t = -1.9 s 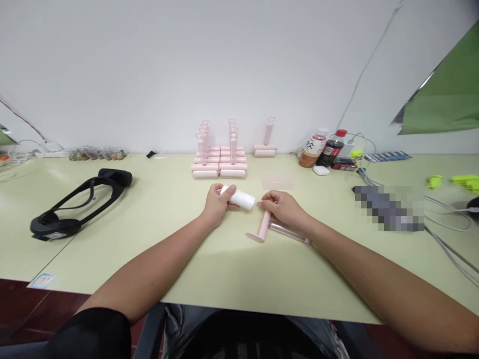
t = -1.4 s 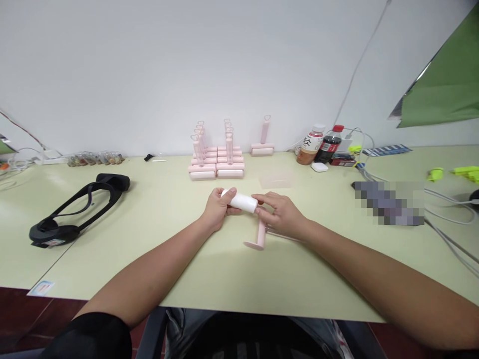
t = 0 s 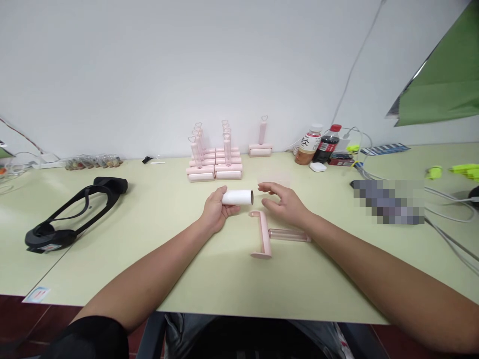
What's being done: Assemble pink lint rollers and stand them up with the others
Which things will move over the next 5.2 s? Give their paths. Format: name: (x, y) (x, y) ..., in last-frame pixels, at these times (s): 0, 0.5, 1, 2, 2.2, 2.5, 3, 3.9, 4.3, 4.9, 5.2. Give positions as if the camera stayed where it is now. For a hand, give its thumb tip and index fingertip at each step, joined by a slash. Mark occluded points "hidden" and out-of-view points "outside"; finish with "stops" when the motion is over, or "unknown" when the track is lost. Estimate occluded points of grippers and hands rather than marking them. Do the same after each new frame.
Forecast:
white lint paper roll: (237, 197) (265, 185) (306, 175) (298, 172) stops
pink roller bracket: (264, 234) (264, 234) (264, 234) (264, 234) (264, 234) (262, 234) (256, 217) (259, 224) (251, 212) (272, 189) (277, 192)
clear pink handle with heart loop: (289, 234) (289, 234) (289, 234) (289, 234) (289, 234) (289, 234) (273, 218) (279, 223) (280, 219) (268, 225) (267, 225)
round pink end cap: (269, 201) (274, 207) (274, 207) (274, 207) (273, 206) (279, 200) stops
round pink end cap: hidden (227, 204) (228, 205) (257, 201) hidden hidden hidden hidden (264, 203) hidden hidden
left hand: (227, 187)/(228, 191) (232, 186)/(230, 194) (232, 209)/(230, 197) (260, 199)/(256, 194) (262, 197)/(256, 194) (263, 205)/(251, 212) (261, 210)/(253, 218) (271, 220)/(270, 213) (259, 207)/(256, 207) (262, 193)/(261, 189) (260, 201)/(265, 191)
right hand: (264, 201)/(257, 189) (278, 184)/(283, 166) (307, 169)/(319, 158) (282, 193)/(283, 197) (275, 205)/(275, 209) (279, 196)/(279, 201) (267, 228)/(270, 226) (270, 233)/(277, 236) (271, 224)/(276, 228) (263, 232)/(256, 212) (262, 234)/(257, 214)

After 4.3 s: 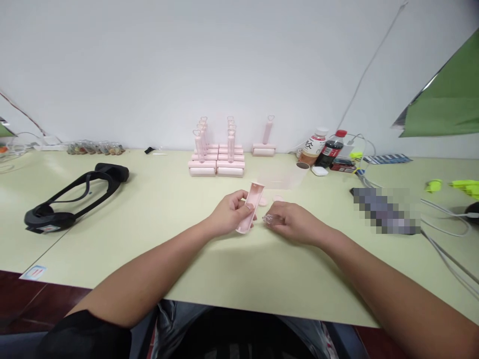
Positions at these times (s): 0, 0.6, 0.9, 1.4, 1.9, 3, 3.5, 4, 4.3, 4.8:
pink roller bracket: (250, 207) (269, 189) (273, 192) (279, 198) (276, 194) stops
clear pink handle with heart loop: (277, 219) (264, 224) (263, 225) (263, 225) (264, 219) (262, 219) (263, 217) (262, 219) (262, 219) (262, 224)
left hand: (258, 205)/(255, 205) (261, 192)/(261, 189) (259, 201)/(264, 191) (272, 195)/(268, 196) (278, 183)/(275, 182) (274, 183)/(275, 178) (275, 178)/(276, 171) (296, 172)/(298, 170) (294, 173)/(293, 175) (278, 178)/(279, 173)
right hand: (268, 223)/(273, 227) (259, 231)/(254, 211) (258, 232)/(255, 213) (256, 232)/(254, 215) (257, 226)/(255, 211) (256, 226)/(255, 210) (257, 224)/(255, 208) (257, 225)/(254, 210) (257, 225)/(254, 210) (260, 232)/(260, 218)

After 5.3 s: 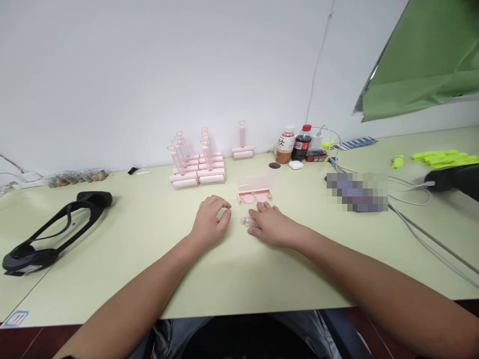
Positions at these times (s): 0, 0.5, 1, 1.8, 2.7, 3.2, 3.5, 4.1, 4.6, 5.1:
clear pink handle with heart loop: (251, 222) (244, 223) (239, 212) (257, 216) (279, 178) (282, 174) (275, 181) stops
left hand: (227, 211)/(231, 211) (246, 227)/(248, 216) (232, 204)/(232, 212) (259, 233)/(254, 218) (245, 223)/(245, 227) (245, 223)/(244, 226) (243, 223)/(244, 225) (242, 221)/(242, 203) (245, 223)/(245, 206) (243, 223)/(243, 212)
right hand: (250, 229)/(252, 223) (245, 227)/(244, 221) (243, 225)/(259, 229) (250, 214)/(251, 216) (278, 174)/(277, 172) (278, 172)/(285, 169) (277, 191)/(291, 190) (283, 189)/(282, 186) (283, 180)/(285, 180) (280, 188)/(283, 186)

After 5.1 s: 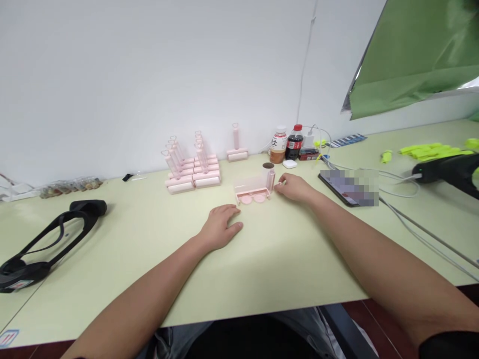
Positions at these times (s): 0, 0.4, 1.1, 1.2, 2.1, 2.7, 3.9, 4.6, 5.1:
white lint paper roll: (238, 157) (238, 157) (238, 157) (238, 156) (239, 176) (240, 196) (226, 195) (245, 228) (246, 226)
pink roller bracket: (237, 152) (237, 152) (237, 152) (237, 151) (247, 231) (251, 194) (235, 196) (252, 238) (252, 241)
clear pink handle with heart loop: (236, 137) (236, 137) (234, 138) (235, 140) (255, 207) (285, 190) (265, 200) (283, 249) (278, 269)
translucent roller cover: hidden hidden hidden hidden (234, 235) (228, 197) (209, 193) stops
left hand: (240, 224)/(240, 213) (234, 215)/(235, 210) (232, 130)/(235, 120) (234, 132)/(236, 125) (265, 196)/(261, 199) (239, 189)/(233, 179) (230, 196)/(231, 193) (256, 240)/(246, 222) (254, 234)/(250, 221)
right hand: (276, 187)/(279, 185) (279, 181)/(278, 180) (278, 177)/(275, 178) (280, 174)/(277, 176) (246, 228)/(249, 219) (263, 187)/(264, 189) (251, 205)/(248, 193) (251, 221)/(247, 211) (263, 225)/(257, 213)

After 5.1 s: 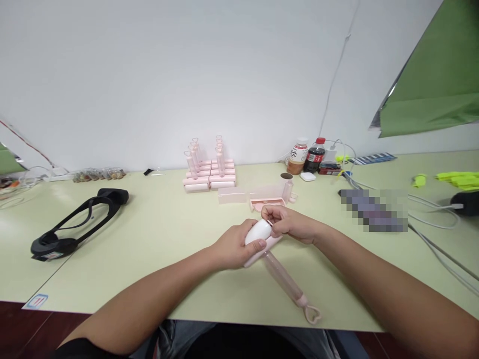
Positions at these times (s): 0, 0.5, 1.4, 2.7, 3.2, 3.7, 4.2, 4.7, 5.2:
white lint paper roll: (257, 233) (252, 226) (242, 222) (233, 208) (225, 203) (207, 192) stops
pink roller bracket: (263, 249) (263, 248) (258, 253) (258, 253) (258, 253) (258, 253) (256, 255) (259, 253) (244, 239)
clear pink handle with heart loop: (288, 282) (285, 285) (293, 275) (293, 275) (293, 275) (293, 275) (293, 275) (295, 277) (263, 239)
round pink end cap: hidden (258, 214) (255, 221) (263, 214) (251, 243) (251, 243) (249, 240) (249, 229) hidden
left hand: (266, 243)/(262, 230) (259, 234)/(255, 222) (244, 232)/(248, 214) (240, 213)/(236, 203) (235, 207)/(225, 199) (213, 196)/(208, 191) (231, 219)/(234, 217) (249, 233)/(247, 229) (250, 228)/(244, 238)
right hand: (275, 235)/(270, 222) (272, 233)/(272, 221) (259, 225)/(248, 213) (259, 215)/(256, 210) (257, 226)/(248, 226) (256, 229)/(251, 230) (251, 252)/(248, 247) (264, 252)/(289, 250) (259, 246)/(263, 244)

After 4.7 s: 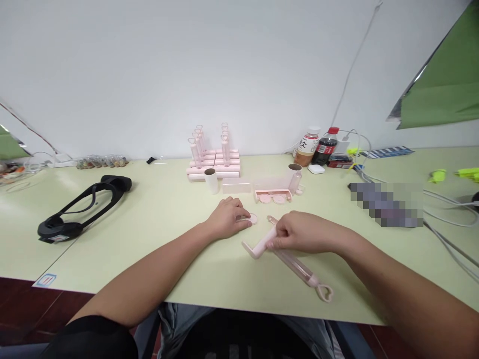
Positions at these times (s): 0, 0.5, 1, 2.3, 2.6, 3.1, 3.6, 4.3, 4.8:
pink roller bracket: (263, 243) (248, 229) (248, 229) (237, 190) (241, 191) stops
clear pink handle with heart loop: (299, 268) (267, 230) (266, 228) (256, 237) (256, 236) (256, 233) (256, 234) (254, 238) (254, 239)
round pink end cap: (252, 219) hidden hidden (248, 215) (248, 215) (248, 215) (248, 215) (247, 212) (246, 198)
round pink end cap: hidden hidden hidden (235, 217) (235, 217) (236, 216) (228, 198) hidden hidden
left hand: (252, 224)/(251, 220) (255, 218)/(248, 228) (255, 229)/(250, 229) (230, 192)/(227, 196) (234, 194)/(232, 196) (235, 218)/(231, 223) (228, 198)/(226, 202) (241, 214)/(240, 218) (242, 199)/(241, 203)
right hand: (268, 243)/(293, 242) (262, 237)/(267, 234) (257, 237)/(253, 233) (250, 245)/(254, 240) (251, 245)/(252, 240) (252, 240)/(253, 237) (252, 242)/(248, 234) (248, 248)/(241, 238) (247, 251)/(239, 237)

